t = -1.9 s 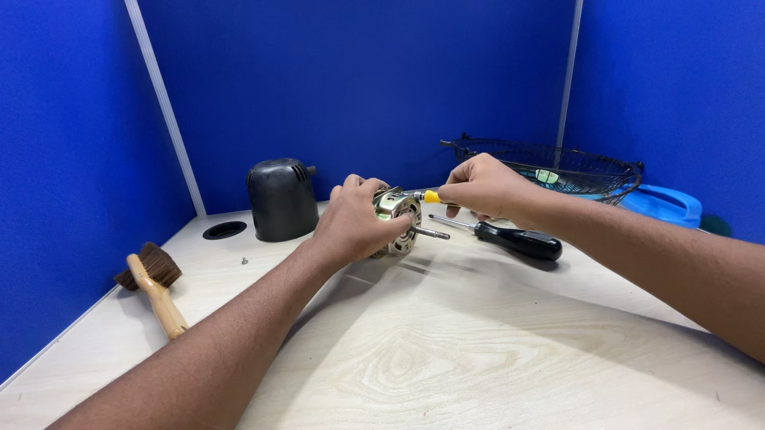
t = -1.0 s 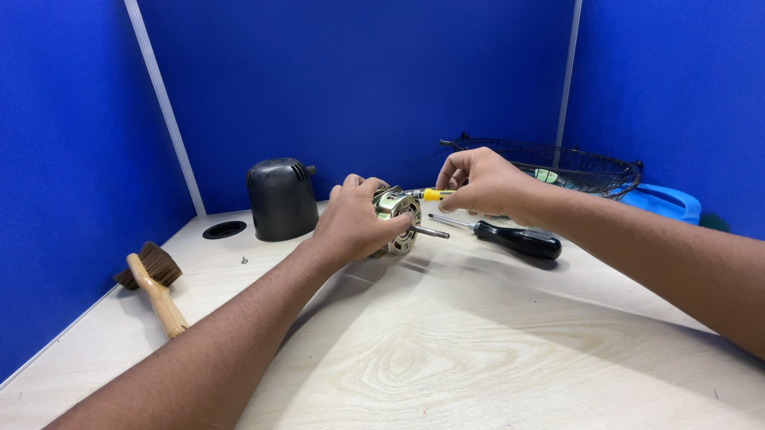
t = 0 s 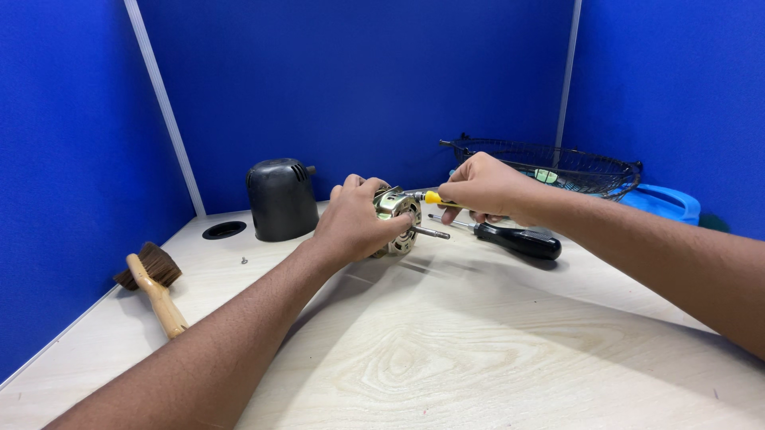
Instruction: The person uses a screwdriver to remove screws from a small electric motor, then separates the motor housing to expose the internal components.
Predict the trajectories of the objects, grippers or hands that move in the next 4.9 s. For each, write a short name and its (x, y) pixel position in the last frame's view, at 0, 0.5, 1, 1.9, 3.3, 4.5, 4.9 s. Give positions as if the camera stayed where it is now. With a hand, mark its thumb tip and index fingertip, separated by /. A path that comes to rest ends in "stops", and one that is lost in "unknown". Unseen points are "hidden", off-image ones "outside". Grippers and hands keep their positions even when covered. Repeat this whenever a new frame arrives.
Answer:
yellow and black screwdriver: (436, 197) (435, 197) (437, 196) (435, 197) (440, 203) (419, 204) (419, 210)
right hand: (448, 201)/(444, 210) (440, 206)/(441, 204) (442, 209)/(443, 198) (447, 201)/(447, 211) (448, 216)/(450, 208) (427, 209)/(428, 216) (424, 210)/(423, 225)

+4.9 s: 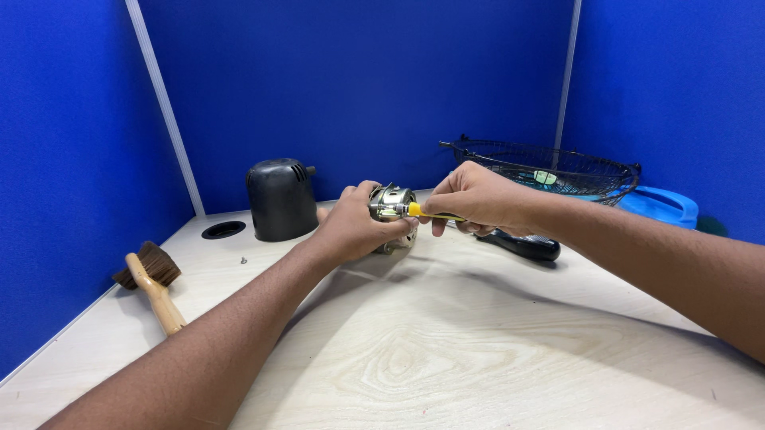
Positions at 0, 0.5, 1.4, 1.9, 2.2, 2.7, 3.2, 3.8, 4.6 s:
right hand: (426, 211)/(424, 226) (432, 205)/(435, 223) (425, 225)/(436, 217) (435, 208)/(442, 217) (433, 214)/(440, 208) (441, 206)/(445, 219) (441, 211)/(445, 218) (433, 220)/(430, 210) (436, 217)/(435, 216)

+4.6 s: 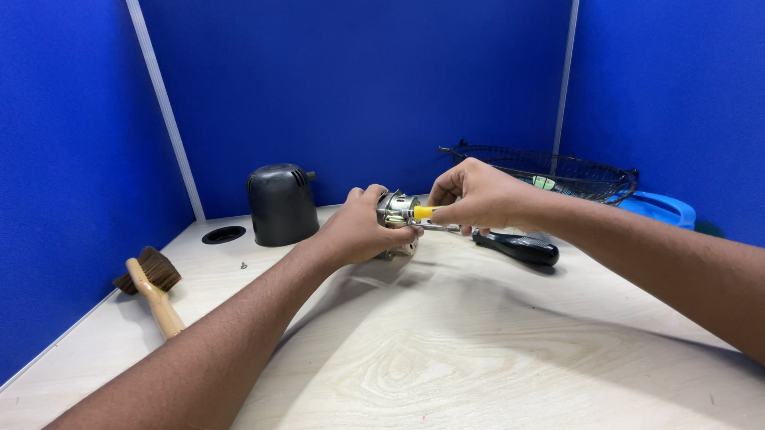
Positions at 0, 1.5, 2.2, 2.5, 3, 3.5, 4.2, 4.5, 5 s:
small metal electric motor: (396, 223) (393, 224) (392, 223) (388, 225) (381, 227) (383, 227) (380, 238) (385, 244) (389, 248)
yellow and black screwdriver: (428, 211) (425, 211) (424, 209) (423, 208) (420, 210) (435, 197) (436, 189) (429, 188) (428, 189)
left hand: (420, 238)/(385, 199) (422, 235)/(386, 197) (421, 237)/(384, 198) (407, 245)/(380, 199) (364, 220)/(368, 196) (401, 216)/(368, 190) (379, 240)/(388, 204) (401, 238)/(392, 209) (408, 239)/(387, 208)
right hand: (435, 221)/(434, 219) (440, 211)/(445, 221) (441, 213)/(444, 217) (435, 221)/(435, 211) (427, 224)/(432, 224) (448, 207)/(452, 221) (431, 213)/(441, 214) (414, 210)/(426, 217) (425, 216)/(439, 218)

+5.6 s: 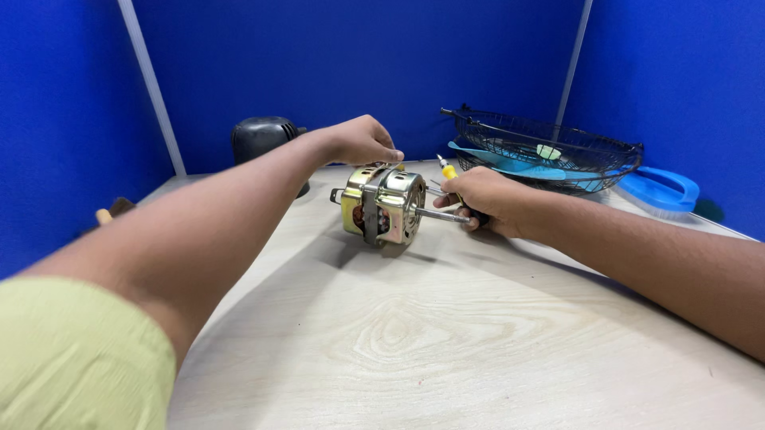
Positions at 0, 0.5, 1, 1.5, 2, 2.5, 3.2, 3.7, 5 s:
small metal electric motor: (382, 205) (382, 205) (382, 205) (382, 205) (401, 217) stops
yellow and black screwdriver: (451, 173) (428, 158) (417, 162) (418, 161) (429, 165) (426, 171) (434, 169) (429, 169) (427, 172)
left hand: (400, 158)/(388, 157) (385, 156)/(386, 129) (355, 152)/(367, 151) (366, 171)/(370, 164) (397, 174)/(397, 168) (396, 181)/(399, 179) (403, 183)/(402, 181) stops
right hand: (441, 184)/(440, 198) (419, 169)/(416, 189) (409, 172)/(408, 193) (409, 180)/(414, 181) (420, 183)/(418, 183) (419, 187)/(417, 185) (422, 176)/(423, 193) (422, 176)/(423, 193) (422, 184)/(424, 194)

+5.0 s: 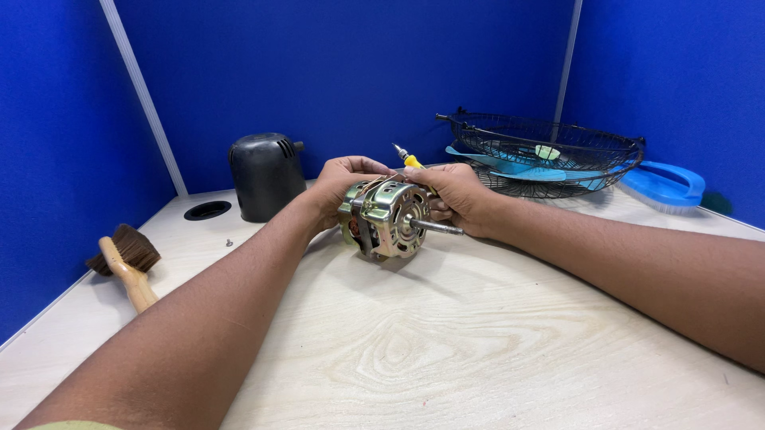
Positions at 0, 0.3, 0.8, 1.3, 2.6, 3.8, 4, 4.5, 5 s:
small metal electric motor: (384, 216) (383, 218) (384, 219) (385, 223) (392, 237) (392, 247) stops
yellow and black screwdriver: (412, 162) (416, 164) (426, 167) (423, 172) (419, 165) (454, 215) (462, 209) stops
left hand: (389, 177)/(387, 173) (387, 179)/(387, 174) (372, 207)/(377, 197) (371, 222)/(371, 218) (298, 216)/(304, 206) (373, 225)/(374, 218) stops
right hand: (407, 175)/(410, 186) (410, 181)/(413, 184) (417, 177)/(423, 186) (417, 185)/(416, 198) (413, 176)/(409, 190) (465, 213)/(473, 230) (460, 224)/(449, 210) (457, 228)/(458, 216) (460, 225)/(463, 214)

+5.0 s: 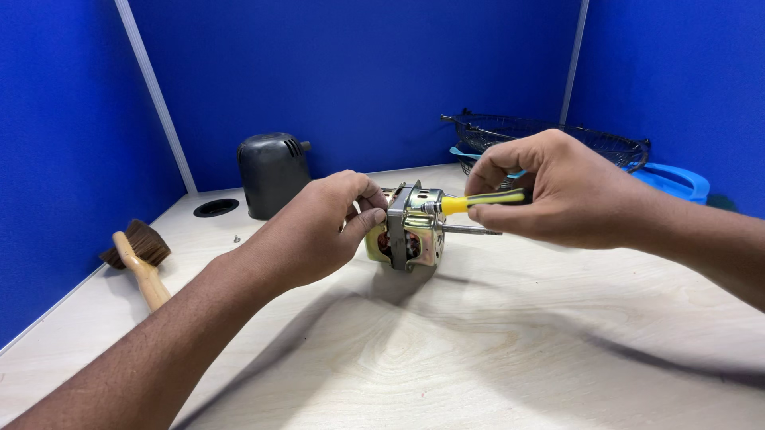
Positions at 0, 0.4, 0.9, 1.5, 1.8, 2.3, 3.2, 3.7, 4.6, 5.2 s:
small metal electric motor: (405, 226) (406, 226) (405, 226) (391, 193) (388, 185) stops
yellow and black screwdriver: (469, 202) (464, 208) (465, 207) (439, 169) (436, 169) (427, 171) (424, 170) (429, 165) (397, 157) (412, 132)
left hand: (381, 217)/(379, 214) (382, 218)/(381, 212) (380, 218)/(379, 215) (369, 183)/(367, 182) (372, 174)/(369, 172) (367, 175)/(364, 174) (365, 173)/(362, 176) (363, 173)/(357, 177) (366, 158)/(365, 164) (374, 147)/(375, 149)
right hand: (469, 217)/(472, 206) (468, 211)/(476, 211) (465, 218)/(466, 213) (438, 184)/(439, 181) (447, 168)/(446, 178) (440, 176)/(441, 184) (435, 175)/(433, 172) (431, 179)/(434, 168) (394, 177)/(400, 177) (411, 158)/(414, 163)

